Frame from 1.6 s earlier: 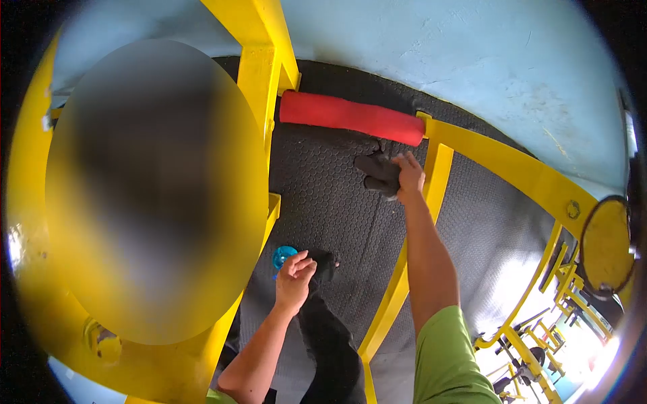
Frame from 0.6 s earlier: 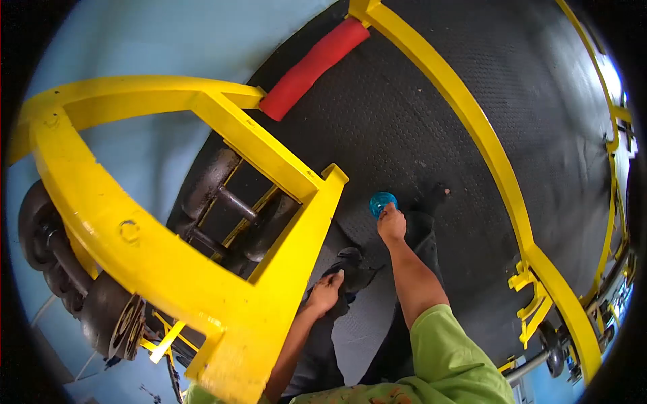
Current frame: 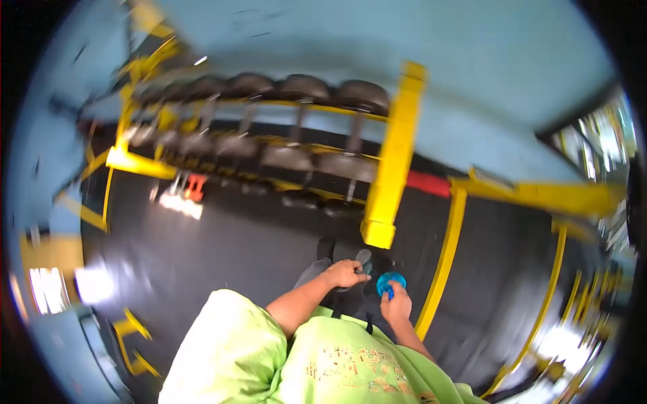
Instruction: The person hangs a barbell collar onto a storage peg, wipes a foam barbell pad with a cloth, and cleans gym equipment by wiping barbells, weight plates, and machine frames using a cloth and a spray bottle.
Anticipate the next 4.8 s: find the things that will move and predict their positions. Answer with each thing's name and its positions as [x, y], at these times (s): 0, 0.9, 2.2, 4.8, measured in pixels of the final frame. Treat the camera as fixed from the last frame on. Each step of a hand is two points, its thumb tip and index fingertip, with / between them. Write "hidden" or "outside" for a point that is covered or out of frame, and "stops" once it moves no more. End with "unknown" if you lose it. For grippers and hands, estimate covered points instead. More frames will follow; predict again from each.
grey and blue cloth: [361, 265] [168, 336] [151, 353] outside
teal spray bottle with blue trigger: [390, 285] [186, 348] [140, 396] outside
left hand: [368, 276]/[358, 274] [190, 343]/[182, 340] [135, 393]/[139, 400] outside
right hand: [386, 295]/[391, 285] [170, 353]/[169, 349] [152, 355]/[152, 350] outside

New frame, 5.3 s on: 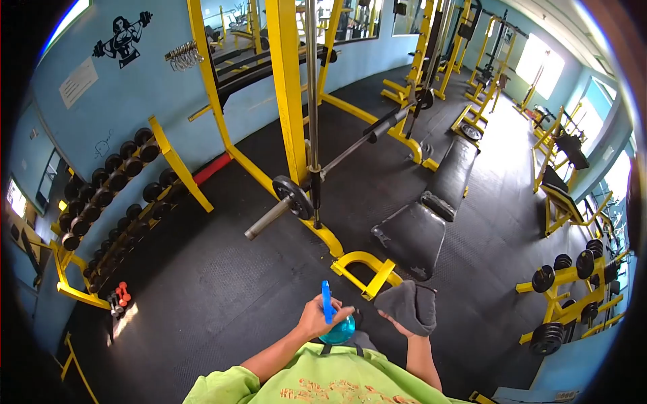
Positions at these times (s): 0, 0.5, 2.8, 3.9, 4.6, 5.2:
grey and blue cloth: [409, 306] [373, 250] [302, 232] [277, 182] [272, 196] [278, 210]
teal spray bottle with blue trigger: [335, 320] [312, 240] [233, 227] [223, 232] [230, 250] [237, 239]
left hand: [350, 311]/[338, 312] [317, 244]/[310, 239] [239, 229]/[242, 220] [230, 228]/[230, 221] [233, 243]/[229, 244] [240, 234]/[233, 231]
right hand: [420, 296]/[400, 286] [361, 245]/[361, 245] [304, 221]/[302, 218] [279, 191]/[276, 180] [276, 190]/[281, 189] [282, 210]/[286, 212]

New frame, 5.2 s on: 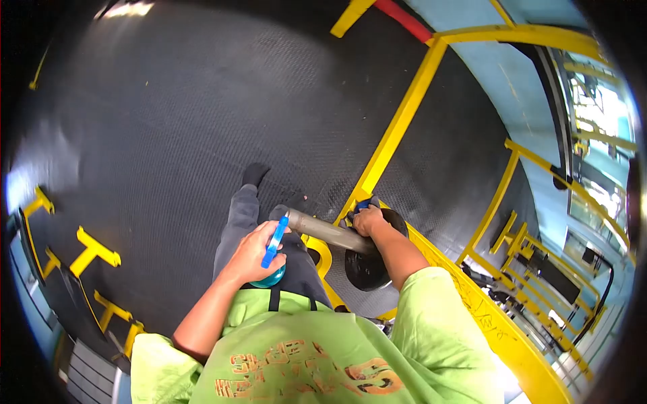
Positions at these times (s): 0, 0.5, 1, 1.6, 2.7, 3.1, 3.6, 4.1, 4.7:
grey and blue cloth: [360, 209] [326, 253] [335, 280] [323, 236] [387, 266] [389, 257] [371, 262] [396, 259] [397, 261]
teal spray bottle with blue trigger: [270, 261] [264, 288] [228, 295] [198, 296] [261, 340] [277, 347] [249, 340] [247, 334] [280, 328]
left hand: [282, 258]/[285, 229] [276, 286]/[273, 257] [237, 291]/[235, 267] [206, 292]/[204, 269] [270, 342]/[281, 320] [284, 353]/[292, 331] [256, 347]/[262, 326] [252, 339]/[264, 321] [276, 335]/[300, 304]
right hand: [360, 226]/[359, 221] [337, 270]/[344, 262] [348, 261]/[352, 252] [339, 243]/[341, 224] [382, 262]/[387, 262] [398, 266]/[402, 278] [371, 262]/[371, 262] [395, 263]/[392, 257] [398, 264]/[395, 255]

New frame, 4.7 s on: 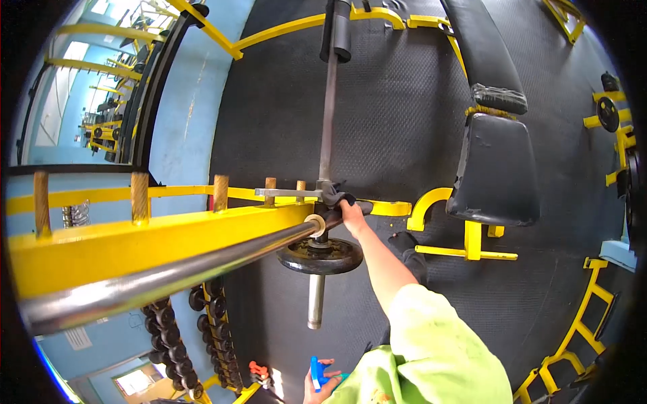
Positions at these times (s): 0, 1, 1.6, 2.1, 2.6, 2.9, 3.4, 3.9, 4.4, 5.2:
grey and blue cloth: [340, 199] [309, 165] [319, 165] [329, 120] [396, 289] [457, 395] [485, 304] [470, 238] [427, 235] [326, 137]
teal spray bottle with blue trigger: [325, 377] [332, 355] [337, 345] [339, 345] [375, 378] outside outside [387, 382] [351, 348] [345, 151]
left hand: [339, 378]/[319, 355] [346, 352]/[332, 336] [348, 343]/[331, 323] [340, 337]/[331, 322] [384, 375]/[370, 349] outside/[440, 398] outside/[522, 399] [399, 387]/[408, 354] [362, 354]/[360, 321] [354, 145]/[331, 135]
right hand: [338, 202]/[336, 202] [320, 175]/[322, 173] [320, 177]/[314, 167] [331, 135]/[329, 120] [387, 309]/[395, 294] outside/[442, 394] [483, 305]/[496, 286] [430, 246]/[427, 214] [416, 218]/[423, 206] [314, 129]/[324, 127]

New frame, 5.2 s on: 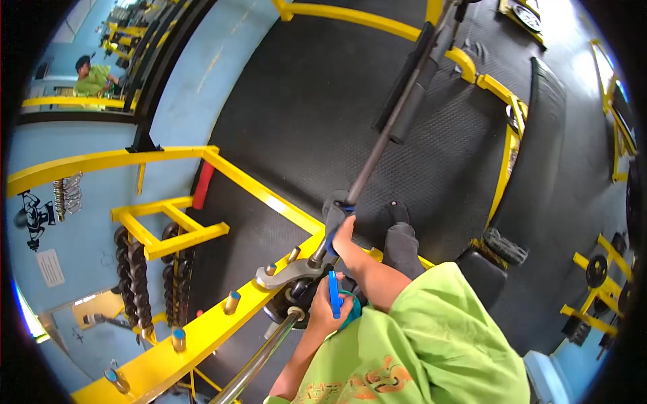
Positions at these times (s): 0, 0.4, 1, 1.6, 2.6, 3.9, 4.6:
grey and blue cloth: [337, 215] [354, 182] [358, 194] [380, 199] [435, 21] outside outside
teal spray bottle with blue trigger: [342, 302] [348, 286] [357, 266] [355, 243] [451, 34] [464, 9] outside
left hand: [351, 298]/[338, 276] [354, 279]/[339, 260] [365, 260]/[347, 239] [360, 235]/[344, 216] [455, 32]/[437, 27] [470, 10]/[452, 2] outside
right hand: [329, 204]/[340, 200] [356, 164]/[369, 167] [364, 168]/[372, 171] [369, 188]/[371, 180] [436, 21]/[436, 24] [453, 7]/[448, 6] [465, 1]/outside

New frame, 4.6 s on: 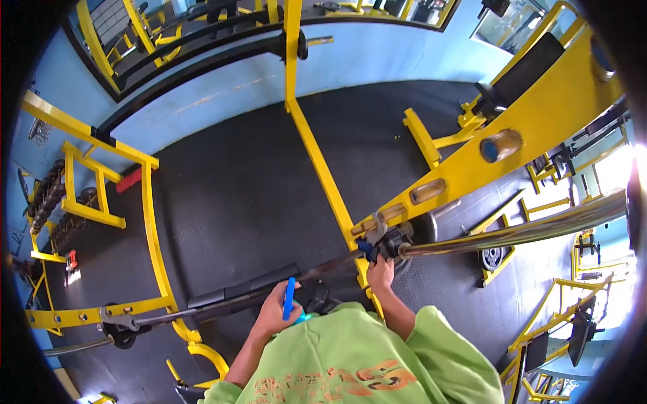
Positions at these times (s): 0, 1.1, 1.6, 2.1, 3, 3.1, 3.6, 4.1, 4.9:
grey and blue cloth: [372, 248] [430, 213] [391, 225] [459, 216] [523, 196] [553, 154] [553, 119] hidden [605, 106]
teal spray bottle with blue trigger: [292, 305] [297, 302] [297, 301] [292, 297] [303, 298] [316, 289] [374, 243] [403, 252] [414, 247]
left hand: [299, 308]/[296, 287] [306, 309]/[303, 286] [306, 309]/[303, 286] [302, 306]/[298, 282] [314, 297]/[312, 273] [326, 289]/[326, 262] [390, 248]/[397, 211] [414, 250]/[434, 215] [417, 249]/[435, 212]
right hand: [372, 264]/[378, 254] [379, 216]/[402, 201] [374, 212]/[382, 204] [436, 190]/[448, 177] [496, 163]/[519, 154] [519, 108]/[541, 98] [527, 82]/[543, 88] unknown

